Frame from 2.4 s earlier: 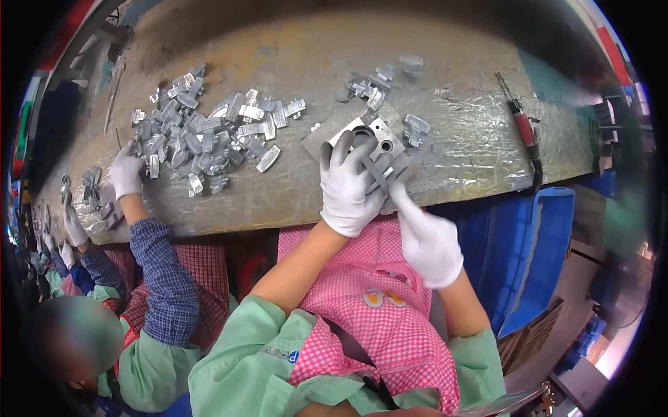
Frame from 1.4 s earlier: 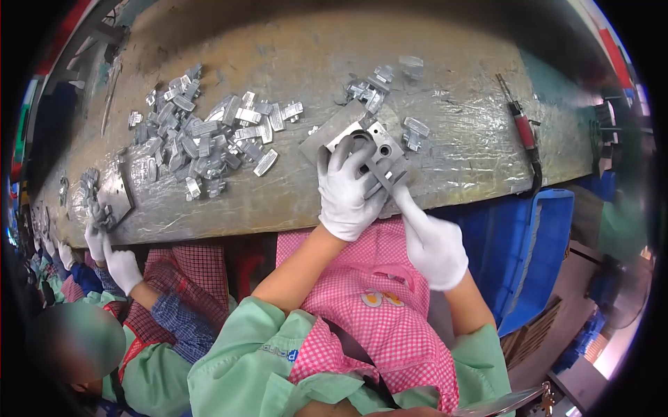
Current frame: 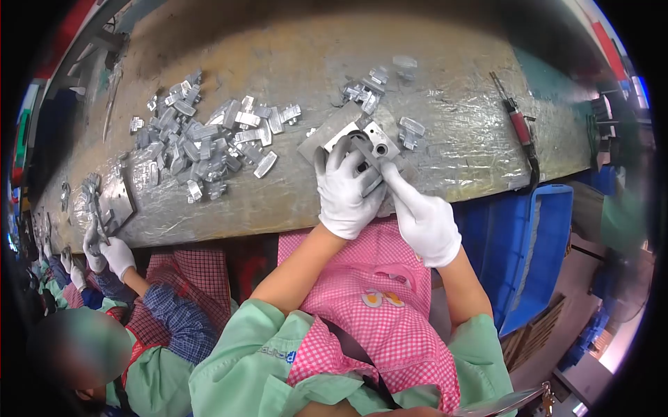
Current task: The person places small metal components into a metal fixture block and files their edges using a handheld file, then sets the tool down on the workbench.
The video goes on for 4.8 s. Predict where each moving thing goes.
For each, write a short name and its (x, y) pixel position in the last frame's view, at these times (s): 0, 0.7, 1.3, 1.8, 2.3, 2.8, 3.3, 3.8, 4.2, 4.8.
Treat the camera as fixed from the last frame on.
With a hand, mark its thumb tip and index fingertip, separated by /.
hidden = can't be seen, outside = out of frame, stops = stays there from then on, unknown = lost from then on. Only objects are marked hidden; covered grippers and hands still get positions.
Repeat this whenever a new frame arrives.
flat metal hand file: (374, 161) (377, 157) (383, 157) (413, 114) (403, 123) (397, 157) (388, 174) (378, 190) (370, 161) (373, 186)
small silver metal component: (374, 185) (373, 182) (375, 180) (321, 159) (288, 153) hidden hidden hidden hidden hidden
small silver metal component: (410, 131) (410, 131) (410, 131) (408, 129) (416, 139) (395, 173) (377, 181) (385, 174) (376, 181) (385, 173)
left hand: (382, 184)/(384, 164) (380, 181)/(385, 162) (378, 181)/(383, 160) (355, 176)/(351, 152) (356, 162)/(336, 132) (391, 180)/(396, 145) (378, 186)/(382, 163) (382, 181)/(385, 165) stops
right hand: (398, 197)/(387, 165) (404, 202)/(393, 170) (407, 191)/(399, 161) (412, 131)/(422, 112) (407, 147)/(413, 133) (409, 178)/(415, 167) (404, 212)/(401, 183) (399, 230)/(390, 200) (395, 211)/(386, 183) (394, 222)/(386, 195)

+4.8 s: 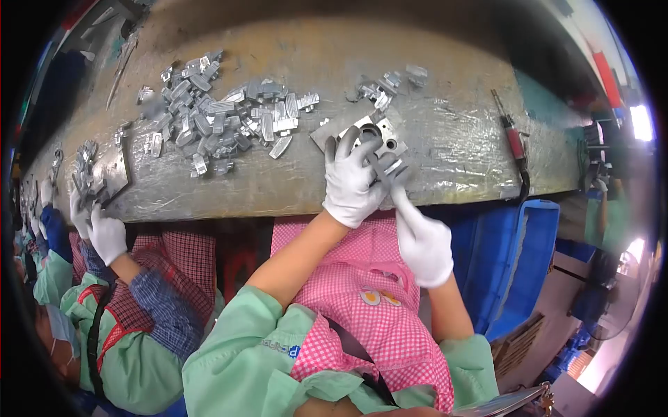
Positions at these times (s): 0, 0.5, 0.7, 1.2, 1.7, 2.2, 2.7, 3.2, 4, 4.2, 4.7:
flat metal hand file: (383, 176) (384, 168) (392, 160) (393, 178) (384, 153) (390, 183) (386, 145) (397, 178) (387, 146) (396, 167) (389, 144)
small silver metal component: (394, 167) (393, 166) (392, 150) (395, 166) (384, 174) (395, 167) (386, 176) (397, 166) (385, 174) (395, 166) (385, 174)
right hand: (399, 212)/(395, 185) (402, 206)/(395, 180) (408, 195)/(403, 169) (405, 217)/(401, 192) (402, 192)/(396, 164) (410, 223)/(403, 196) (406, 187)/(401, 157) (415, 212)/(409, 180) (408, 189)/(400, 158) (414, 204)/(408, 174) (409, 185)/(402, 156)

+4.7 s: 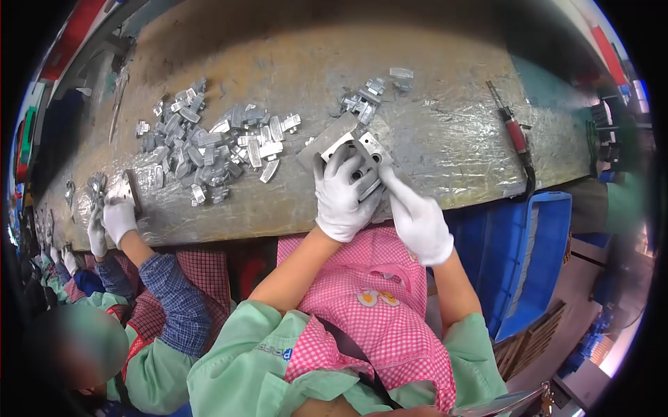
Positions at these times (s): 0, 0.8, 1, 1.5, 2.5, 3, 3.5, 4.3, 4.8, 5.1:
flat metal hand file: (371, 160) (379, 177) (399, 115) (404, 71) (396, 189) (373, 201) (371, 173) (376, 196) (370, 159) (374, 168)
small silver metal component: (369, 190) (369, 192) (371, 187) (242, 141) hidden hidden hidden hidden hidden hidden
small silver metal component: (401, 77) (401, 77) (401, 77) (404, 80) (374, 186) (379, 181) (370, 188) (382, 179) (373, 185) (373, 187)
left hand: (376, 189)/(380, 167) (378, 194)/(378, 170) (376, 190)/(380, 169) (275, 142)/(238, 126) (372, 191)/(374, 174) (384, 188)/(382, 169) (378, 188)/(378, 169) (385, 188)/(381, 169) (377, 190)/(379, 170) (375, 189)/(378, 168)
right hand: (394, 199)/(384, 172) (400, 212)/(390, 182) (405, 143)/(408, 114) (406, 92)/(410, 85) (407, 231)/(407, 198) (391, 234)/(385, 203) (394, 217)/(385, 186) (394, 230)/(387, 197) (390, 205)/(384, 172) (395, 208)/(387, 180)

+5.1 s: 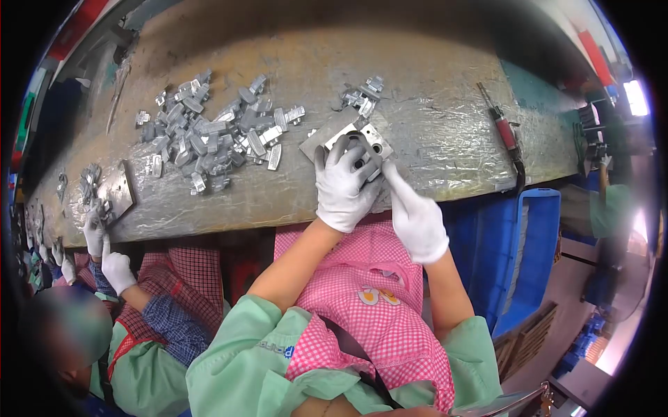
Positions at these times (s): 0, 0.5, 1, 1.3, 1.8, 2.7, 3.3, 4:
flat metal hand file: (376, 156) (377, 187) (375, 147) (376, 147) (387, 180) (388, 124) (387, 74) (387, 144)
small silver metal component: (374, 176) (381, 170) (375, 177) (375, 177) (384, 169) (377, 175) (245, 130) hidden
small silver metal component: (374, 84) (374, 84) (374, 84) (374, 84) (374, 84) (374, 84) (375, 86) (377, 173)
left hand: (376, 179)/(379, 157) (380, 176)/(383, 156) (377, 181)/(381, 156) (379, 181)/(382, 155) (382, 182)/(381, 156) (380, 178)/(384, 154) (263, 124)/(253, 107) (375, 183)/(376, 161)
right hand: (396, 195)/(388, 168) (397, 219)/(388, 185) (398, 192)/(390, 160) (402, 193)/(392, 160) (410, 214)/(396, 181) (408, 154)/(400, 131) (382, 86)/(381, 64) (387, 173)/(381, 166)

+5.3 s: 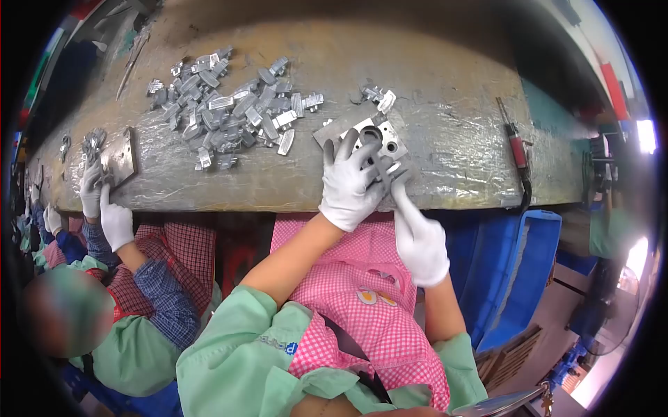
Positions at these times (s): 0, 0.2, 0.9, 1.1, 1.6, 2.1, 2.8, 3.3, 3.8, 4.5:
flat metal hand file: (384, 174) (385, 180) (379, 187) (381, 148) (381, 191) (382, 167) (388, 141) (385, 160) (386, 176) (394, 170)
small silver metal component: (394, 168) (392, 168) (388, 171) (379, 177) (390, 171) (387, 172) (386, 170) (387, 171) (392, 168) (387, 173)
right hand: (400, 211)/(397, 182) (398, 214)/(397, 184) (395, 222)/(391, 194) (395, 196)/(392, 168) (395, 224)/(392, 195) (397, 204)/(393, 176) (402, 183)/(400, 156) (402, 201)/(399, 171) (402, 209)/(397, 180) (407, 206)/(405, 180)

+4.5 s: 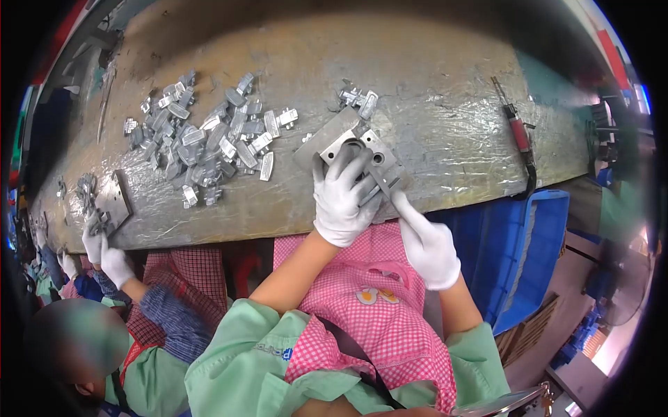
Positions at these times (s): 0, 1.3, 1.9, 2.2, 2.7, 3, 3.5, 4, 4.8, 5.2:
flat metal hand file: (383, 185) (369, 169) (381, 190) (382, 199) (367, 158) (386, 97) (425, 112) (399, 164) (378, 209) (376, 205)
small silver metal component: (374, 192) (368, 195) (379, 185) (378, 186) (371, 193) (371, 190) (353, 188) hidden hidden hidden
small silver metal component: (366, 104) (366, 104) (366, 104) (366, 104) (366, 104) (367, 105) (404, 122) (388, 211) (383, 188) (381, 184)
left hand: (376, 194)/(381, 170) (373, 193)/(379, 172) (379, 192)/(381, 171) (378, 193)/(380, 172) (379, 194)/(380, 172) (379, 195)/(381, 173) (361, 194)/(359, 172) (366, 214)/(381, 188) (366, 197)/(377, 176) (365, 195)/(376, 174)
right hand: (400, 221)/(395, 194) (396, 212)/(388, 183) (402, 219)/(394, 191) (405, 227)/(397, 199) (396, 193)/(386, 166) (379, 115)/(384, 87) (410, 129)/(413, 127) (397, 199)/(399, 204) (398, 243)/(393, 219) (396, 241)/(389, 216)

